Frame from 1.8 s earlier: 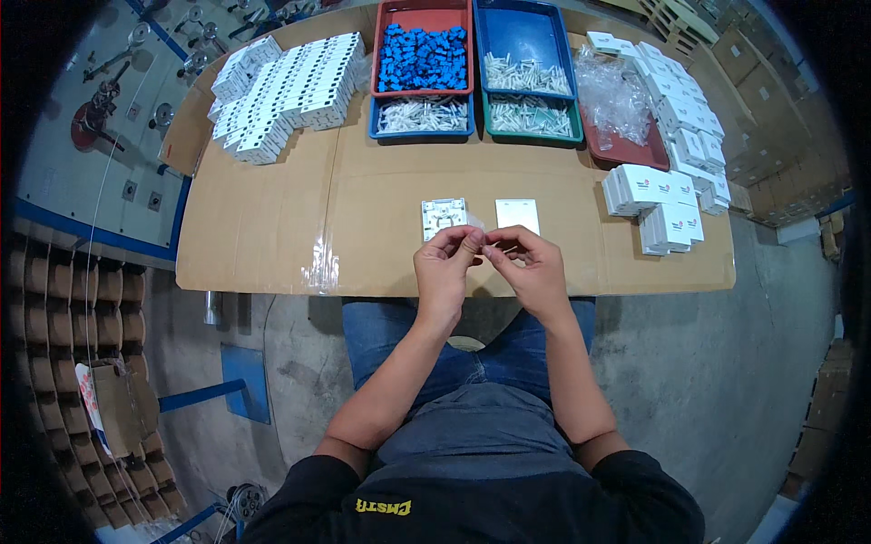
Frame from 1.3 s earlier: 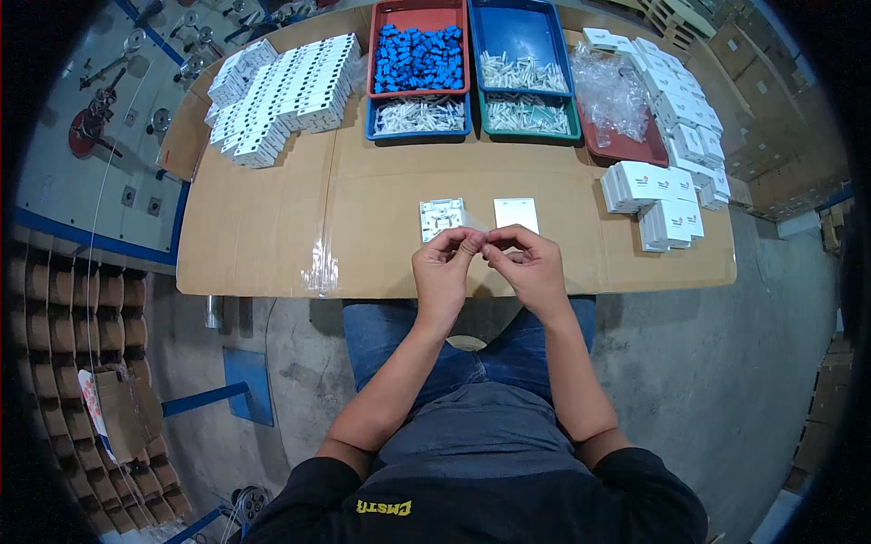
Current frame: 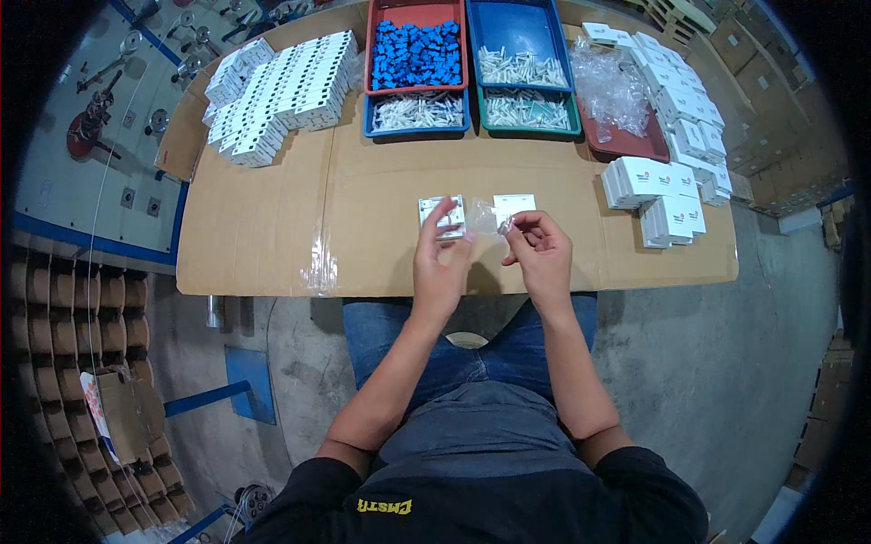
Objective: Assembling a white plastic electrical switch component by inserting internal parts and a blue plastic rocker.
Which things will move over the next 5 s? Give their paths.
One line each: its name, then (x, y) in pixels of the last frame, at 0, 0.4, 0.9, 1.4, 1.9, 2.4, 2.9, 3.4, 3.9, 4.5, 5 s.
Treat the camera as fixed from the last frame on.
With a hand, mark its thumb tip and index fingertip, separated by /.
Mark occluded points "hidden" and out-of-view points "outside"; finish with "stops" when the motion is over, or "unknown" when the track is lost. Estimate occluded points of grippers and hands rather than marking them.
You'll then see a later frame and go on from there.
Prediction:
small clear plastic bag: (486, 220) (481, 242) (475, 244) (491, 255) (475, 250) (472, 250) (410, 237) (417, 242) (414, 247) (412, 247) (418, 238)
small white plastic-sleeved screw: hidden hidden hidden hidden hidden hidden hidden hidden hidden (558, 72) (507, 151)
left hand: (475, 231)/(461, 203) (487, 262)/(486, 224) (486, 257)/(481, 225) (494, 266)/(494, 239) (490, 263)/(488, 235) (485, 263)/(474, 227) (425, 235)/(413, 220) (423, 242)/(409, 227) (426, 243)/(413, 228) (427, 243)/(414, 228) (432, 237)/(417, 222)
right hand: (508, 227)/(509, 221) (491, 242)/(491, 236) (498, 243)/(495, 235) (493, 248)/(479, 258) (515, 242)/(487, 248) (528, 232)/(501, 236) (523, 180)/(524, 177) (543, 81)/(542, 78) (543, 79)/(545, 77) (552, 76)/(560, 70) (508, 143)/(507, 138)

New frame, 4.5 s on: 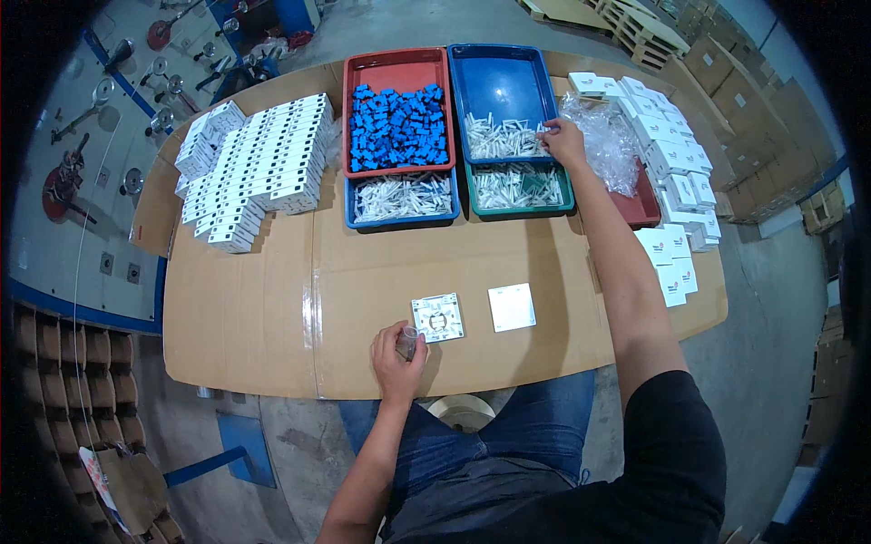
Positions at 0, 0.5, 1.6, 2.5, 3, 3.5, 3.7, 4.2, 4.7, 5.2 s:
small clear plastic bag: (406, 343) (411, 335) (425, 341) (416, 337) stops
small white plastic-sleeved screw: (542, 131) (499, 241) (429, 326) hidden hidden hidden hidden hidden hidden hidden
small white plastic-sleeved screw: hidden hidden hidden hidden hidden hidden hidden (407, 174) (402, 170) (440, 307)
left hand: (420, 337)/(405, 324) (425, 332)/(409, 319) (436, 343)/(424, 323) (431, 335)/(417, 321) (430, 337)/(417, 324) (433, 338)/(418, 324) (433, 337)/(418, 324) (433, 336)/(418, 323) (434, 336)/(419, 323) (431, 334)/(414, 315)
right hand: (536, 135)/(543, 127) (500, 234)/(499, 225) (434, 331)/(434, 320) (433, 202)/(433, 193) (395, 197)/(413, 172) (388, 198)/(388, 176) (392, 196)/(389, 181) (406, 180)/(408, 172) (406, 176)/(408, 169) (444, 303)/(442, 294)

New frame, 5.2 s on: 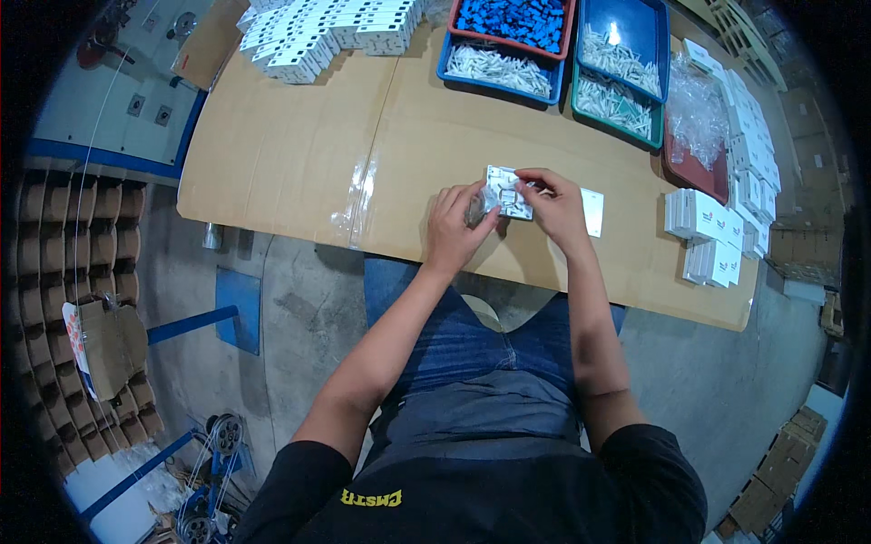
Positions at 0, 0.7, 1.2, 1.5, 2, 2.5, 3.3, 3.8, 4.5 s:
small white plastic-sleeved screw: hidden hidden hidden hidden hidden (628, 117) (491, 204) (490, 203) hidden
right hand: (519, 183)/(517, 174) (510, 200)/(507, 194) (559, 167)/(558, 165) (610, 123)/(611, 123) (617, 117)/(617, 117) (628, 119)/(630, 121) (502, 208)/(502, 203) (501, 205)/(500, 200) (612, 87)/(616, 87)

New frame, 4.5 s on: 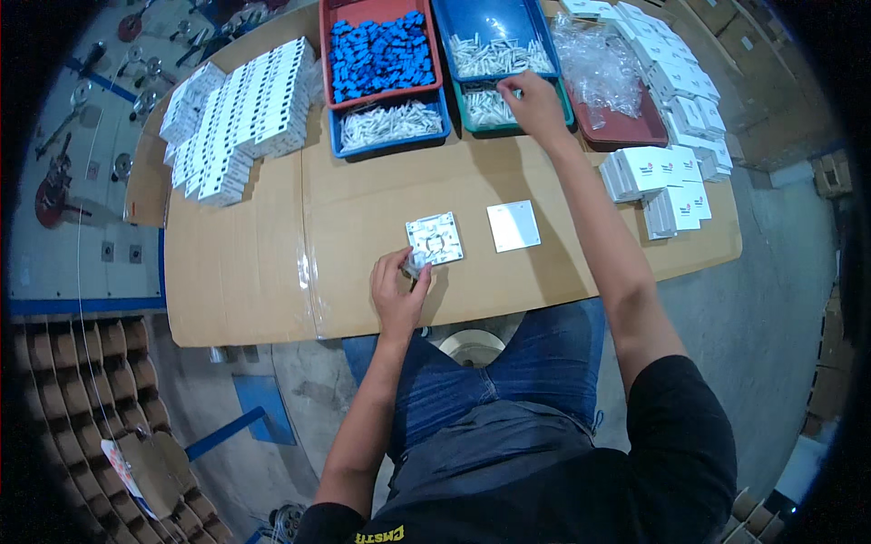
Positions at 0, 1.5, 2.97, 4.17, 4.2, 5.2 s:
left hand: (427, 267)/(410, 252) (429, 262)/(413, 243) (382, 266)/(419, 234) (381, 254)/(410, 243) (382, 254)/(411, 243) (378, 253)/(401, 237)
right hand: (500, 87)/(505, 85) (458, 218)/(454, 208) (448, 236)/(447, 233) (405, 110)/(412, 105) (403, 110)/(411, 106) (445, 156)/(446, 148)

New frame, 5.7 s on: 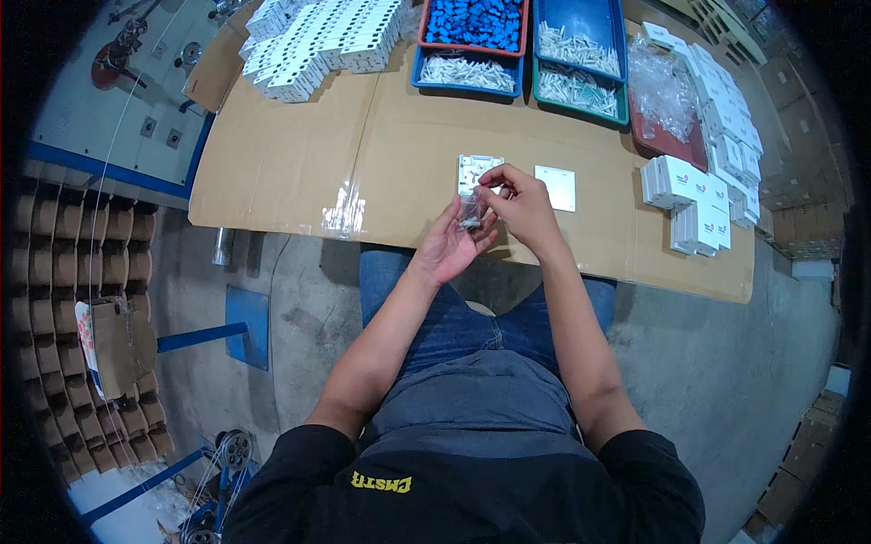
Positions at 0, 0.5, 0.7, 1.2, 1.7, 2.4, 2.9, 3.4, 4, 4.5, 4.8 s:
small clear plastic bag: (470, 212) (468, 215) (468, 224) (484, 223) (475, 213) (476, 207) (477, 211) (479, 215) stops
left hand: (454, 197)/(478, 195) (454, 200)/(478, 198) (457, 201)/(481, 202) (476, 218)/(484, 215) (468, 209)/(472, 205) (461, 202)/(465, 194) (462, 204)/(464, 195) (465, 204)/(469, 196) (468, 207)/(470, 199) (468, 206)/(469, 200) (475, 210)/(474, 200)
right hand: (479, 191)/(481, 183) (475, 204)/(476, 200) (477, 212)/(477, 205) (493, 220)/(497, 217) (490, 209)/(487, 191) (489, 207)/(488, 200) (490, 206)/(490, 197) (488, 204)/(488, 197) (484, 209)/(487, 205) stops

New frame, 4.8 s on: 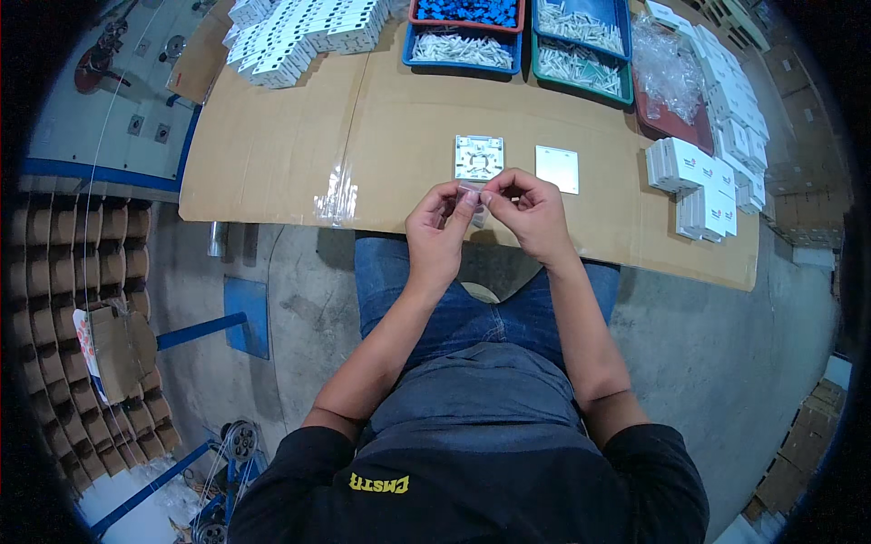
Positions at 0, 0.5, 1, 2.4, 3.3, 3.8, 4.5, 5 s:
small clear plastic bag: (479, 207) (473, 215) (481, 224) (478, 165) stops
left hand: (472, 196)/(471, 184) (465, 196)/(469, 192) (463, 216)/(474, 216) (464, 167)/(466, 160) (469, 197)/(462, 162) (473, 202)/(454, 144) (475, 203)/(455, 154) (475, 201)/(456, 153)
right hand: (482, 197)/(484, 194) (480, 210)/(479, 202) (494, 223)/(487, 215) (490, 166)/(490, 163) (490, 178)/(492, 175) (514, 161)/(514, 159) outside outside

